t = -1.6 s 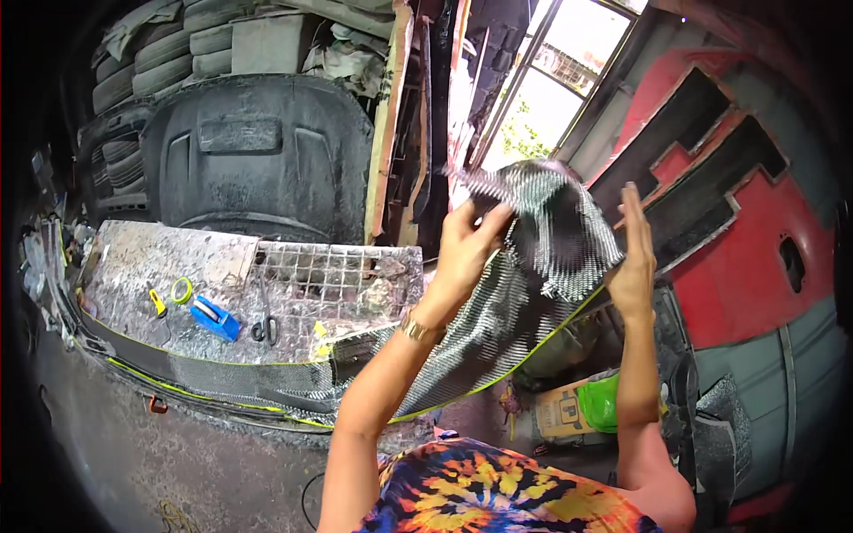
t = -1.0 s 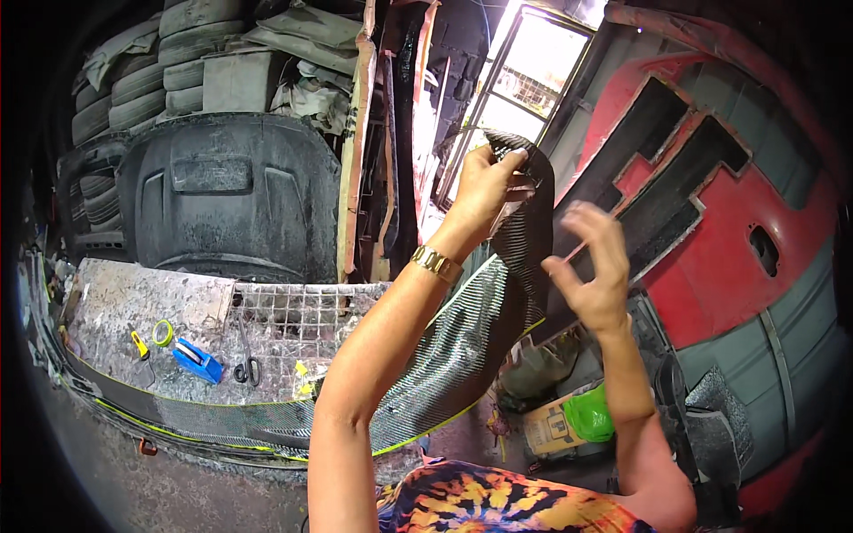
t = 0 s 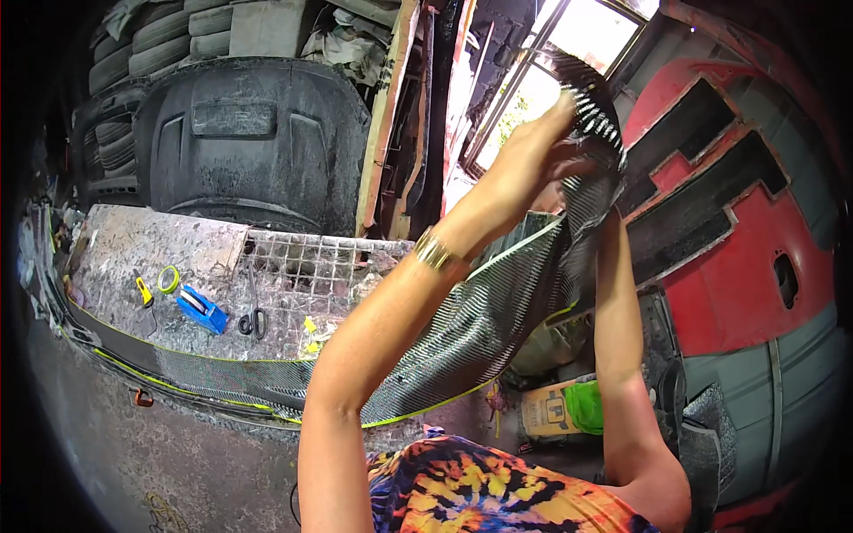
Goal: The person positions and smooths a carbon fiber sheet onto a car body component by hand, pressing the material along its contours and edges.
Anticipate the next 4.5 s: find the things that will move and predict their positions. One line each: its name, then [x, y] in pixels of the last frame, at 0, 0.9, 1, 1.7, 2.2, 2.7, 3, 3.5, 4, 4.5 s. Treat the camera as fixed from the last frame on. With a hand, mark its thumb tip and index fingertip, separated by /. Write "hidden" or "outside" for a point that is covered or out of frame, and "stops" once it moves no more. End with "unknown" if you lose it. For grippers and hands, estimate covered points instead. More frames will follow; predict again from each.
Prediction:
carbon fiber sheet: [496, 306] [481, 301] [477, 300] [478, 288] [468, 307] [456, 323] [450, 307] [442, 326] [434, 328] [442, 322]
left hand: [560, 115]/[575, 129] [427, 324]/[421, 297] [429, 323]/[423, 295] [419, 323]/[411, 301] [425, 325]/[425, 299] stops
right hand: [571, 168]/[552, 162] [525, 128]/[515, 125] [519, 127]/[509, 124] [535, 112]/[523, 110] [558, 142]/[548, 141] [573, 164]/[567, 158] [435, 364]/[435, 332] [463, 353]/[459, 315] [455, 364]/[449, 330] [453, 361]/[454, 322]

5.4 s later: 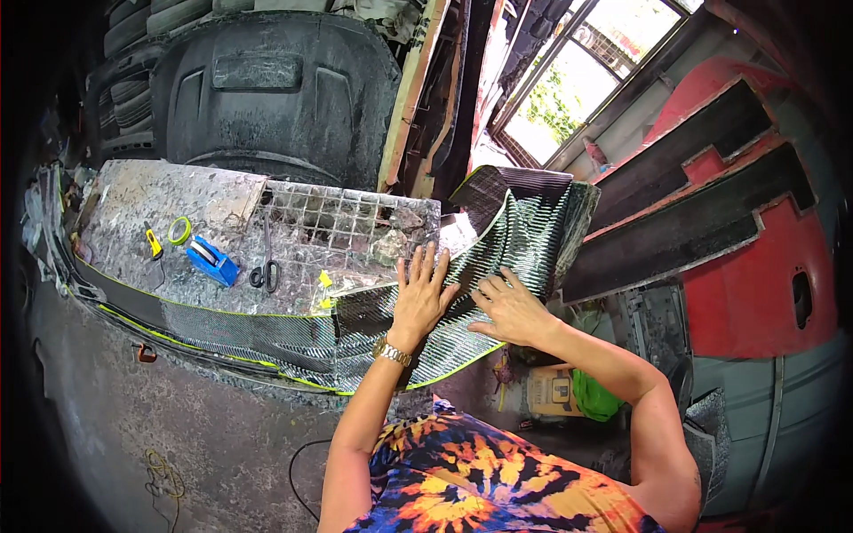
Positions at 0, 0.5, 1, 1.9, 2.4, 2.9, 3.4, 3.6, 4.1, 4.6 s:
carbon fiber sheet: [467, 286] [457, 295] [464, 283] [475, 273] [513, 260] [492, 258] [496, 266] [504, 264] stops
left hand: [456, 285]/[444, 250] [456, 379]/[450, 330] [469, 367]/[456, 314] [523, 293]/[508, 249] unknown
right hand: [469, 326]/[480, 294] [470, 327]/[480, 294] [472, 322]/[481, 295] [510, 155]/[516, 153] [642, 162]/[632, 160] [617, 213]/[598, 215] [526, 150]/[544, 149] [547, 160]/[554, 157] [538, 156]/[545, 157] [547, 163]/[551, 163]

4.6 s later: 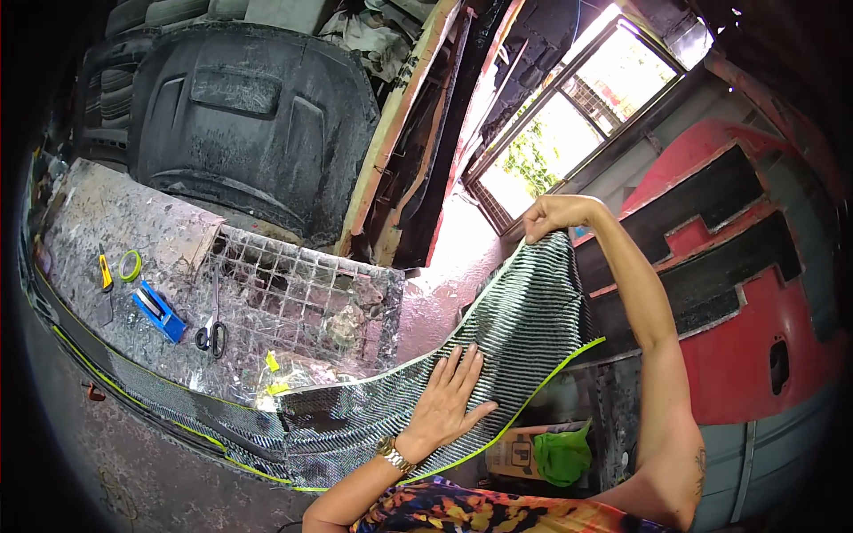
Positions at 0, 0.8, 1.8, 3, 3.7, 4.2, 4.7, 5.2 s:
carbon fiber sheet: [473, 366] [476, 363] [455, 387] [426, 408] stops
right hand: [528, 245]/[531, 244] [523, 244]/[526, 244] [493, 313]/[489, 314] [444, 532]/[433, 518] outside/[413, 528] [431, 516]/[427, 517] [431, 529]/[430, 529] outside

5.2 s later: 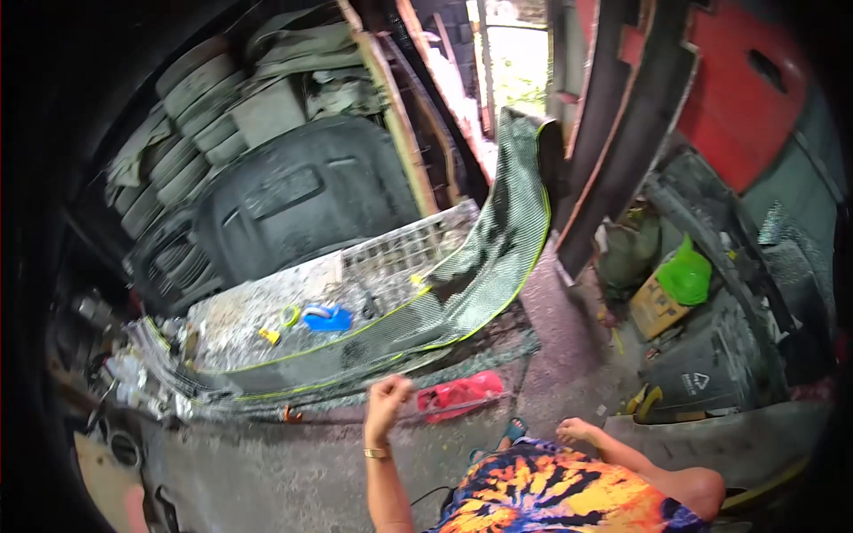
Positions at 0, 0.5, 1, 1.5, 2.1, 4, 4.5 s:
carbon fiber sheet: [504, 240] [504, 240] [504, 240] [504, 240] [504, 240] [504, 240] [549, 219]
black-handled scissors: [369, 304] [369, 304] [372, 312] [321, 253] [633, 255] [412, 261] [417, 245]
left hand: [407, 382]/[410, 392] [367, 296]/[359, 301] [377, 307]/[375, 313] [319, 255]/[319, 259] [621, 286]/[619, 289] [568, 247]/[567, 259] [572, 179]/[567, 200]
right hand: [555, 429]/[555, 431] [605, 443]/[606, 443] [553, 503]/[551, 506] [606, 445]/[605, 447] [633, 268]/[611, 268] [412, 261]/[410, 267] [453, 233]/[450, 249]

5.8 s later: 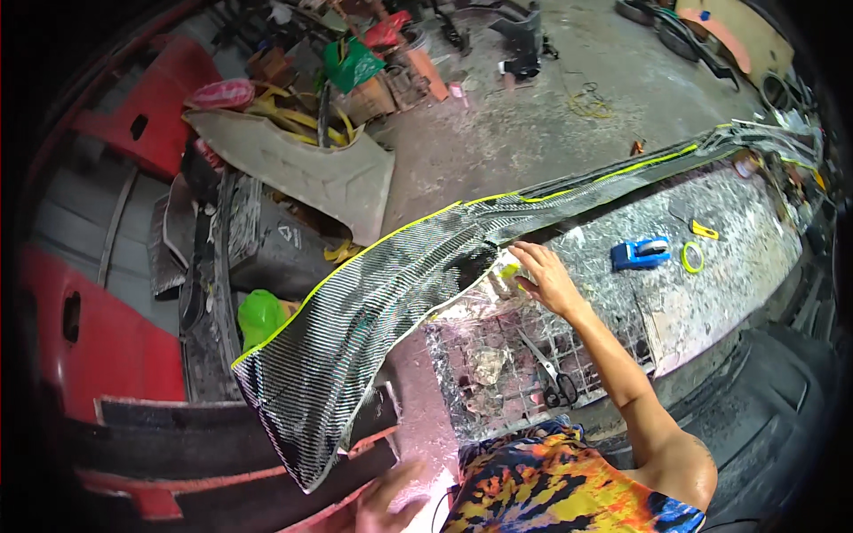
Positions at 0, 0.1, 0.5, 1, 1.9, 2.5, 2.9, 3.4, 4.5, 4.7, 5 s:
yellow tape scrap: [509, 270] [518, 267] [528, 285] stops
left hand: [391, 471]/[376, 468] [428, 456]/[412, 442] [466, 350]/[448, 310] [459, 315]/[450, 274] [414, 308]/[413, 303] [441, 305]/[433, 284] [451, 271]/[464, 250] [450, 275]/[465, 255] [440, 280]/[462, 258] [438, 281]/[460, 259] [445, 277]/[467, 253]
right hand: [520, 281]/[512, 249] [520, 279]/[514, 247] [531, 289]/[540, 286] [514, 292]/[512, 265] [489, 260]/[488, 254] [498, 278]/[488, 264] [479, 277]/[480, 295] [464, 277]/[473, 297] [469, 282]/[474, 303] stops

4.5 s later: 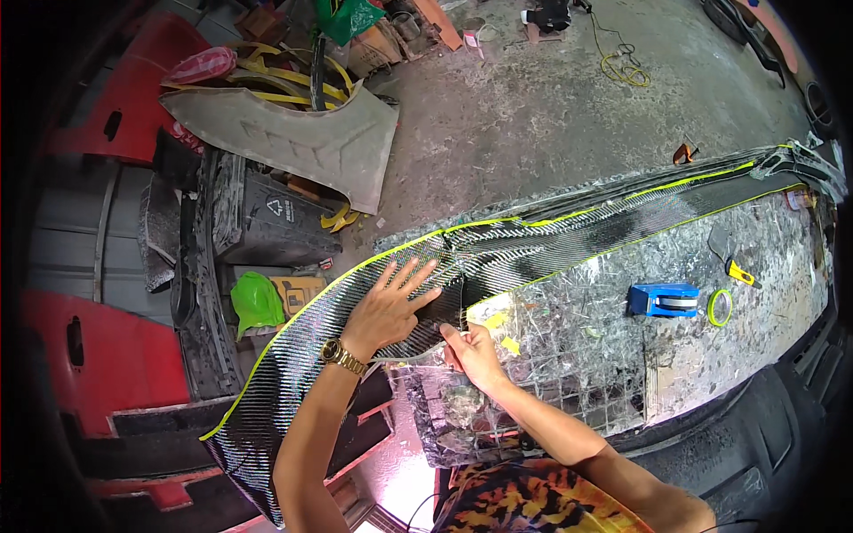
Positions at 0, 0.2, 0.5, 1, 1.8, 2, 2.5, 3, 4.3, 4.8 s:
carbon fiber sheet: [333, 344] [329, 346] [331, 345] [334, 344] [335, 346] [336, 344] [331, 347] [331, 348] [324, 348] [310, 371]
left hand: [410, 315]/[439, 289] [408, 316]/[436, 289] [416, 313]/[444, 284] [418, 307]/[449, 281] [421, 305]/[451, 283] [422, 303]/[452, 282] [410, 315]/[438, 289] [408, 315]/[437, 292] [407, 316]/[436, 290] [389, 383]/[375, 346]
right hand: [443, 324]/[446, 350] [442, 328]/[444, 348] [441, 329]/[444, 350] [435, 330]/[442, 356] [446, 328]/[451, 356] [451, 324]/[456, 355] [466, 308]/[476, 334] [473, 306]/[483, 334] [456, 318]/[447, 300] [448, 312]/[442, 294]

